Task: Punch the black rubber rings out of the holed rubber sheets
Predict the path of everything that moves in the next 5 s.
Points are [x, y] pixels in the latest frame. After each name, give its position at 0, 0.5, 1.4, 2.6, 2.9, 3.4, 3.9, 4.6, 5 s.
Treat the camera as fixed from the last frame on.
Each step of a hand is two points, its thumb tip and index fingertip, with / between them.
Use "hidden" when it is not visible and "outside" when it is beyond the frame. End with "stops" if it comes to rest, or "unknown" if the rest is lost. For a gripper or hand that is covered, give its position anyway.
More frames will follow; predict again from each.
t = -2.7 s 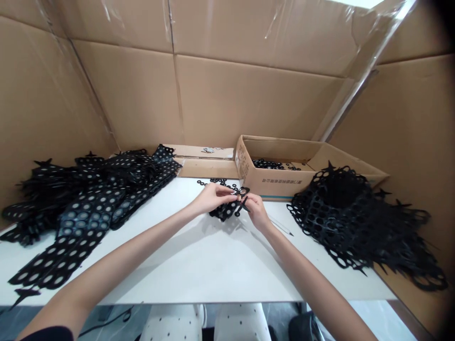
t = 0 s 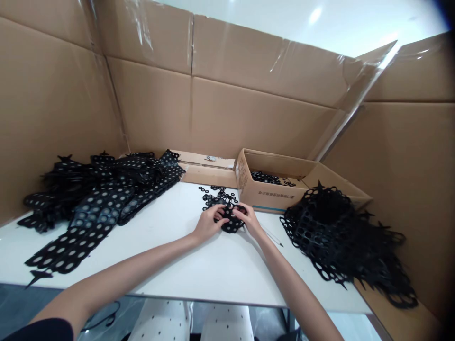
black holed rubber sheet: [232, 219] [232, 209] [231, 216] [233, 207] [236, 202] [230, 207] [229, 214] [228, 212] [231, 206]
left hand: [228, 219]/[226, 208] [236, 200]/[235, 197] [230, 208]/[230, 203] [222, 204]/[223, 205] [225, 215]/[228, 215] [220, 200]/[220, 204] [229, 208]/[229, 204] [225, 203]/[229, 204] [221, 197]/[220, 200]
right hand: [234, 212]/[234, 211] [235, 196]/[235, 201] [233, 205]/[232, 205] [245, 203]/[245, 204] [249, 200]/[248, 199] [238, 205]/[238, 204] [231, 208]/[230, 211] [231, 207]/[227, 209] [237, 205]/[235, 207]

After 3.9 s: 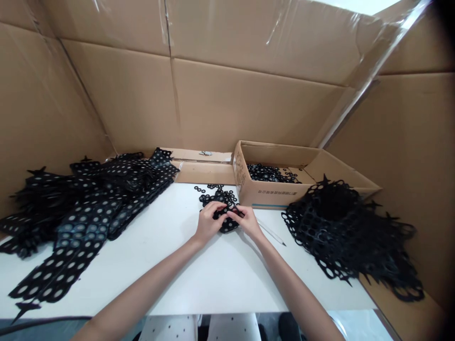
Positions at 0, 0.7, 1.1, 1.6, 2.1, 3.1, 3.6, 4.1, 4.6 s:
black holed rubber sheet: [227, 219] [226, 218] [229, 210] [230, 210] [229, 219] [230, 213] [232, 209] [232, 217] [229, 217]
left hand: [227, 212]/[227, 208] [222, 207]/[226, 208] [217, 201]/[217, 203] [215, 207]/[215, 209] [226, 212]/[227, 207] [208, 195]/[210, 202] [211, 207]/[215, 204] [226, 213]/[228, 206] [220, 201]/[223, 206]
right hand: [229, 213]/[229, 214] [229, 212]/[225, 214] [235, 208]/[233, 210] [238, 209]/[237, 211] [230, 212]/[229, 210] [236, 208]/[236, 210] [243, 211]/[243, 213] [229, 212]/[229, 210] [232, 210]/[229, 212]

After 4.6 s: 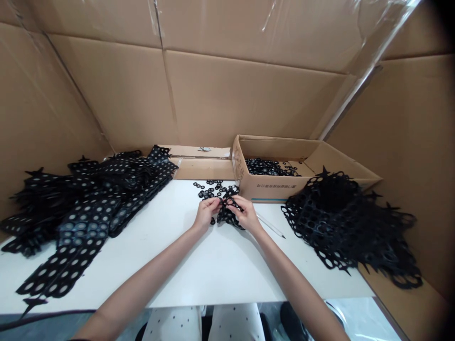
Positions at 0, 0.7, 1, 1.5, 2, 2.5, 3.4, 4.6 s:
black holed rubber sheet: [227, 212] [230, 210] [232, 215] [229, 216] [230, 210] [233, 220] [232, 212] [228, 208]
left hand: [219, 196]/[221, 201] [213, 202]/[221, 193] [228, 209]/[230, 203] [221, 199]/[224, 201] [209, 204]/[217, 199] [227, 207]/[229, 202] [212, 207]/[215, 202] [212, 190]/[213, 196]

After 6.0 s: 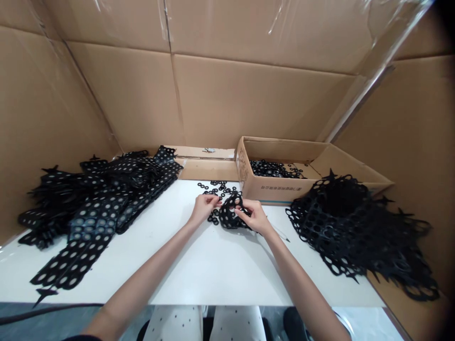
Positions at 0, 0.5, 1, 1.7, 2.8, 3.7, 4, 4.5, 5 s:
left hand: [219, 197]/[220, 200] [232, 210]/[236, 202] [233, 207]/[234, 206] [231, 208]/[235, 204] [224, 198]/[228, 200] [225, 203]/[230, 196] [232, 207]/[236, 200] [230, 203]/[233, 208] [217, 201]/[220, 196]
right hand: [236, 209]/[236, 212] [234, 209]/[236, 213] [234, 207]/[237, 215] [231, 212]/[235, 210] [232, 210]/[234, 214] [236, 207]/[243, 214] [235, 206]/[236, 210] [234, 207]/[232, 210] [239, 201]/[240, 201]

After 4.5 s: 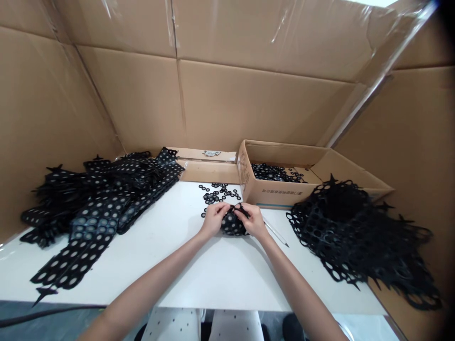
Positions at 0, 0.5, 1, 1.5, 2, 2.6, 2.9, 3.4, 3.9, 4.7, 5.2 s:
left hand: [231, 206]/[234, 211] [218, 204]/[221, 198] [229, 205]/[232, 202] [233, 209]/[234, 211] [218, 196]/[222, 206] [221, 203]/[224, 199] [231, 210]/[233, 204] [224, 200]/[224, 211] [218, 203]/[218, 204] [226, 201]/[225, 208] [215, 202]/[215, 195]
right hand: [235, 210]/[233, 213] [240, 204]/[241, 204] [230, 220]/[235, 211] [233, 213]/[234, 216] [229, 214]/[228, 212] [233, 209]/[240, 208] [232, 217]/[237, 208] [229, 215]/[230, 214] [236, 208]/[241, 205] [230, 215]/[230, 215] [235, 207]/[237, 207]

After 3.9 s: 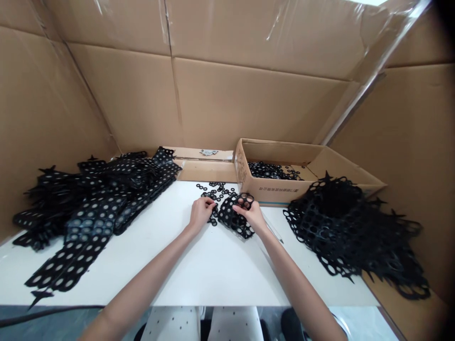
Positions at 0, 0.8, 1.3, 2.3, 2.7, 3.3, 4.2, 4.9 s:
black holed rubber sheet: [235, 214] [231, 211] [235, 211] [231, 215] [228, 215] [233, 211] [223, 214] [235, 210]
left hand: [216, 202]/[216, 203] [223, 199]/[222, 207] [213, 201]/[212, 194] [226, 214]/[228, 209] [221, 199]/[224, 205] [222, 204]/[223, 194] [210, 192]/[213, 197] [231, 212]/[235, 205]
right hand: [233, 207]/[239, 204] [228, 214]/[228, 214] [233, 205]/[234, 206] [228, 218]/[226, 216] [226, 216]/[224, 219] [231, 208]/[236, 208] [223, 216]/[223, 215] [229, 216]/[232, 209]

